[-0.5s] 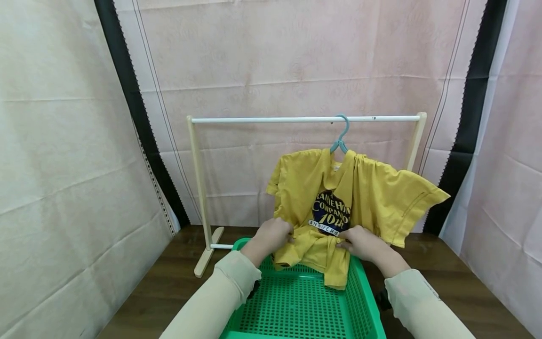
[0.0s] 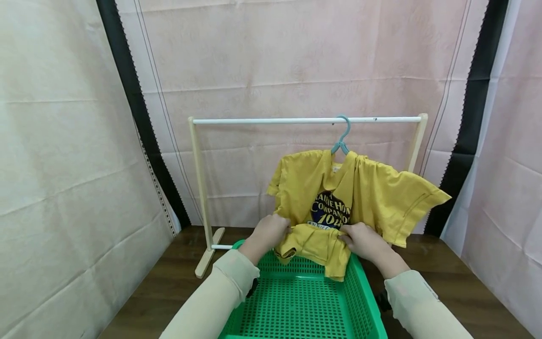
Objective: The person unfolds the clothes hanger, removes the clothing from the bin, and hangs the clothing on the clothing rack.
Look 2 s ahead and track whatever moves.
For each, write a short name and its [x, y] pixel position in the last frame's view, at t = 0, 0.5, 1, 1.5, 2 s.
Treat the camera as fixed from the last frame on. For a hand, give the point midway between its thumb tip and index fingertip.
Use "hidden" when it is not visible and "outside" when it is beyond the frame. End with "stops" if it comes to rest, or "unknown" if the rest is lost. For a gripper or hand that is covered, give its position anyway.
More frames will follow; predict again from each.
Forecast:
left hand: [288, 234] [286, 225] [296, 245] [292, 248] [291, 231]
right hand: [339, 240] [344, 218] [333, 242] [336, 242] [340, 228]

